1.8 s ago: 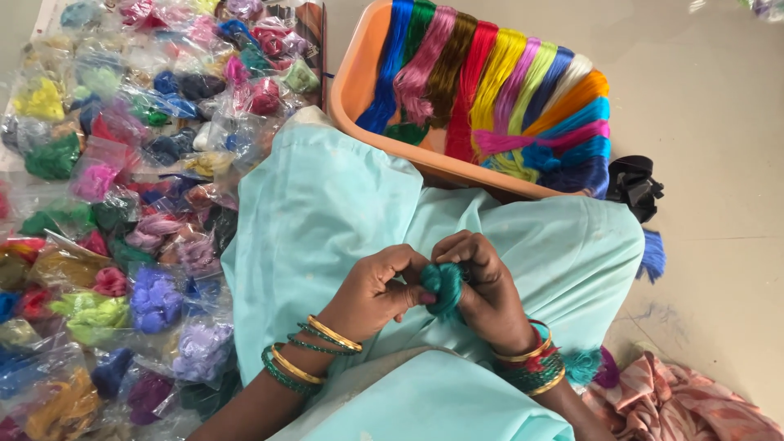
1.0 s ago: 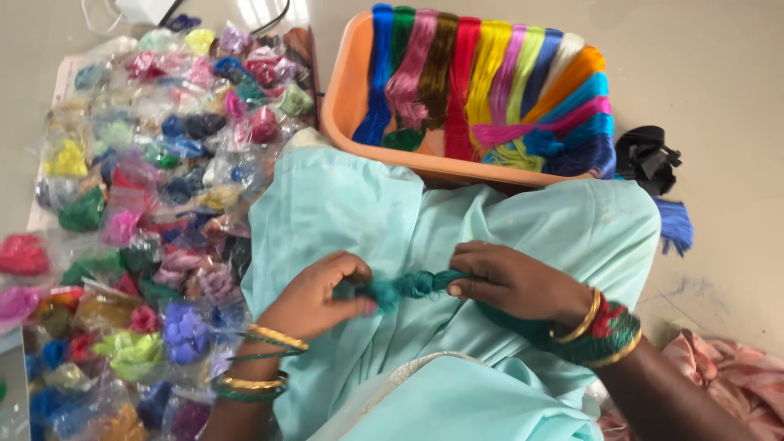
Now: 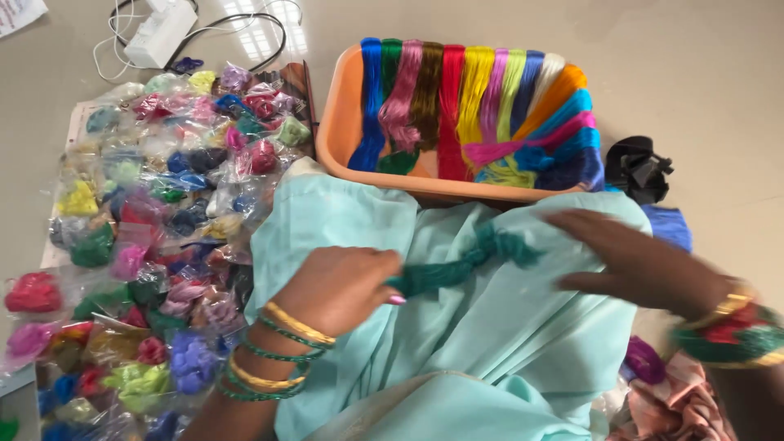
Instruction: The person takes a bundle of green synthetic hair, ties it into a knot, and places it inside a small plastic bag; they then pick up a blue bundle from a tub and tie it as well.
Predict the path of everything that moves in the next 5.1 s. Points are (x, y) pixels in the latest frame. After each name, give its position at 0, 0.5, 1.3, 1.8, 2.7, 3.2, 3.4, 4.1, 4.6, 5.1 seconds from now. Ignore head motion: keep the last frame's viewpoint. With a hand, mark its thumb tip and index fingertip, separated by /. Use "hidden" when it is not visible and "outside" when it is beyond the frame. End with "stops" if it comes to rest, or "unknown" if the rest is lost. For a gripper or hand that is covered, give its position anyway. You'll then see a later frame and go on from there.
teal green synthetic hair bundle: (451, 269) (381, 286) (401, 300) (417, 284) (421, 303) (419, 304) (417, 306) (430, 283) (456, 279) (464, 265)
left hand: (392, 293)/(382, 278) (316, 329)/(325, 265) (374, 268)/(382, 202) (441, 356)/(451, 340) (419, 307)/(420, 276) (417, 299)/(421, 285) (404, 293)/(411, 282) (403, 305)/(403, 277) (385, 313)/(392, 304) (374, 279)/(375, 282)
right hand: (559, 291)/(542, 222) (464, 284)/(462, 279) (482, 351)/(458, 322) (433, 290)/(392, 278) (444, 292)/(421, 285) (442, 312)/(435, 275) (446, 307)/(439, 283) (485, 291)/(480, 275) (550, 262)/(545, 247) (607, 271)/(594, 244)

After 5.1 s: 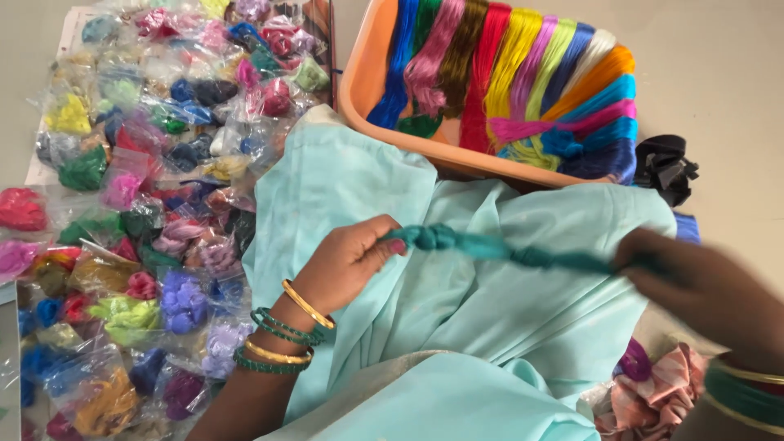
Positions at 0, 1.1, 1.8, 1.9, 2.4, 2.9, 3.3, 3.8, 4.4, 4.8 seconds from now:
teal green synthetic hair bundle: (492, 247) (450, 259) (433, 209) (413, 211) (437, 252) (438, 223) (417, 229) (414, 216) (446, 226) (421, 216)
left hand: (400, 250)/(400, 253) (397, 276)/(391, 237) (407, 208)/(421, 191) (378, 183)/(410, 170) (376, 174)/(393, 188) (405, 212)/(422, 215) (386, 195)/(404, 203) (375, 183)/(401, 190) (422, 212)/(436, 208) (419, 226)/(429, 214)
right hand: (635, 273)/(625, 244) (480, 272)/(469, 251) (449, 265)/(444, 258) (431, 284)/(427, 273) (475, 259)/(470, 232) (443, 224)/(444, 200) (454, 276)/(441, 228) (446, 280)/(447, 244) (456, 229)/(468, 200) (433, 230)/(433, 208)

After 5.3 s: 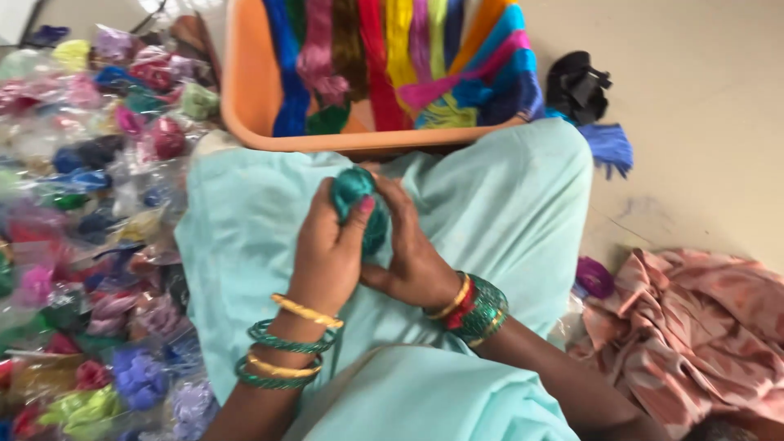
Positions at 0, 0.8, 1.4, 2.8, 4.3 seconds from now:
teal green synthetic hair bundle: (360, 206) (352, 225) (393, 169) (367, 263) (363, 262)
left hand: (367, 199)/(359, 195) (342, 219)/(347, 211) (369, 178)/(390, 165) (320, 177)/(322, 164) (316, 189)/(318, 187)
right hand: (360, 266)/(372, 178) (361, 224)/(351, 206) (373, 173)/(367, 162) (381, 273)/(347, 270) (375, 270)/(344, 265)

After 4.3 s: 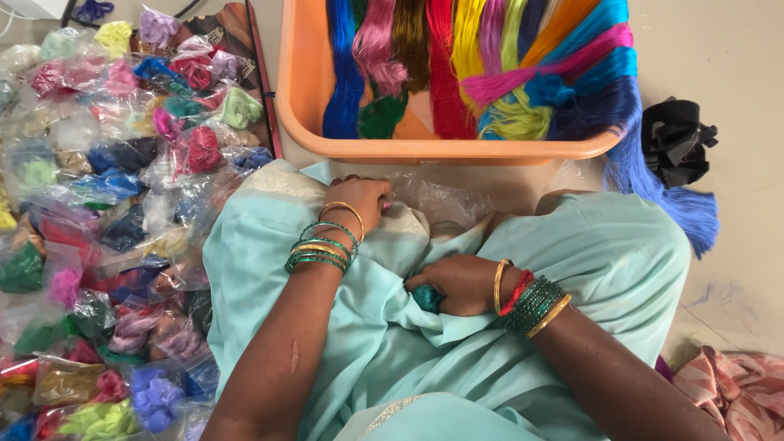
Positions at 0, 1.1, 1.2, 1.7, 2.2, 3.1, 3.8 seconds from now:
teal green synthetic hair bundle: (428, 296) (503, 349) (495, 354) (450, 342) (442, 343) (435, 352) (413, 345)
left hand: (382, 202)/(384, 200) (466, 368)/(472, 362) (457, 363)/(466, 357) (421, 348)/(429, 342) (433, 370)/(438, 363) (412, 346)/(405, 311) (382, 326)/(395, 329)
right hand: (440, 308)/(406, 296) (513, 370)/(506, 321) (504, 370)/(509, 328) (474, 358)/(458, 328) (461, 358)/(443, 336) (465, 365)/(432, 345) (430, 341)/(421, 332)

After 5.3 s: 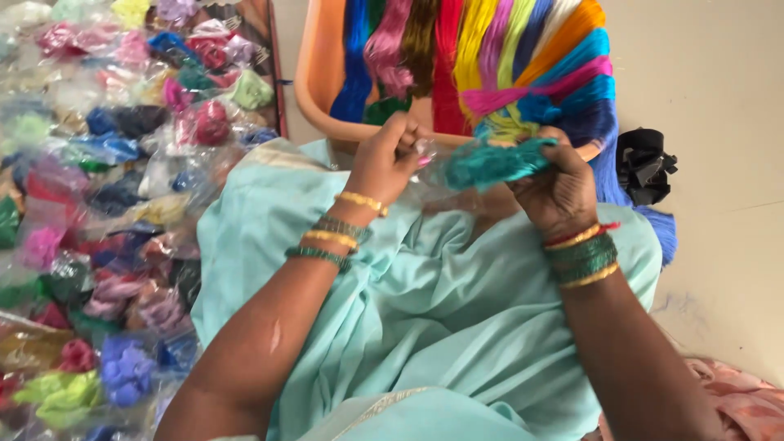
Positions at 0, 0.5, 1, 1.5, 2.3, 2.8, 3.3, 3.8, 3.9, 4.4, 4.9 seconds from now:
teal green synthetic hair bundle: (496, 163) (435, 225) (492, 211) (418, 245) (422, 246) (433, 237) (442, 225) (476, 205) (469, 212) (468, 219) (480, 210)
small clear plastic bag: (431, 174) (421, 193) (421, 193) (421, 193) (421, 193) (415, 191) (425, 186) (413, 168) (415, 168) (440, 171) (422, 181)
left hand: (421, 152)/(423, 132) (423, 194)/(437, 182) (399, 218)/(392, 194) (385, 235)/(384, 233) (387, 185)/(393, 177) (380, 192)/(384, 169) (400, 182)/(413, 176) (395, 137)/(381, 152) (396, 138)/(382, 149) (418, 198)/(420, 198) (397, 184)/(402, 189)
right hand: (547, 149)/(545, 134) (435, 275)/(427, 248) (486, 215)/(484, 198) (403, 278)/(396, 276) (411, 286)/(402, 279) (438, 239)/(438, 221) (452, 205)/(454, 189) (470, 186)/(475, 161) (462, 194)/(458, 168) (462, 195)/(460, 189) (480, 187)/(482, 181)

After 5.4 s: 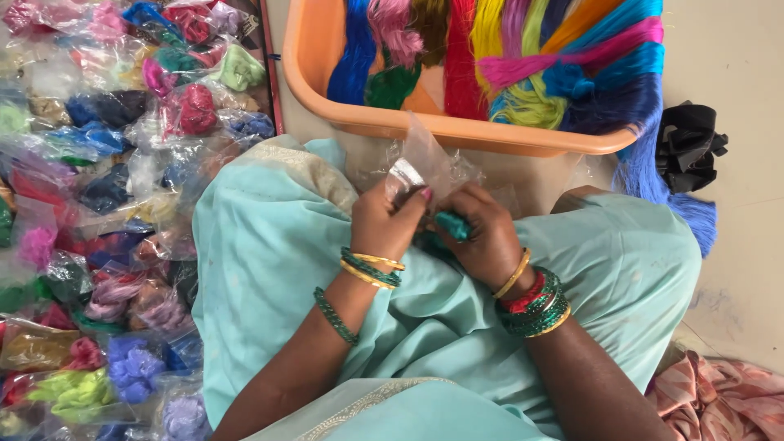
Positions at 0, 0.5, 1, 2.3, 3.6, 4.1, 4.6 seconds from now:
teal green synthetic hair bundle: (446, 232) (446, 232) (452, 227) (428, 246) (420, 236) (428, 239) (432, 236)
small clear plastic bag: (419, 165) (414, 176) (410, 183) (398, 185) (403, 202) (424, 205) (425, 200)
left hand: (429, 195)/(425, 188) (416, 207)/(424, 202) (421, 199)/(402, 208) (384, 209)/(393, 182) (406, 201)/(386, 207) (402, 215)/(420, 205) (400, 209)/(405, 199)
right hand: (437, 225)/(443, 209) (428, 233)/(439, 218) (432, 226)/(433, 205) (434, 270)/(419, 249) (436, 257)/(422, 235) (438, 255)/(439, 238) (442, 254)/(441, 237)

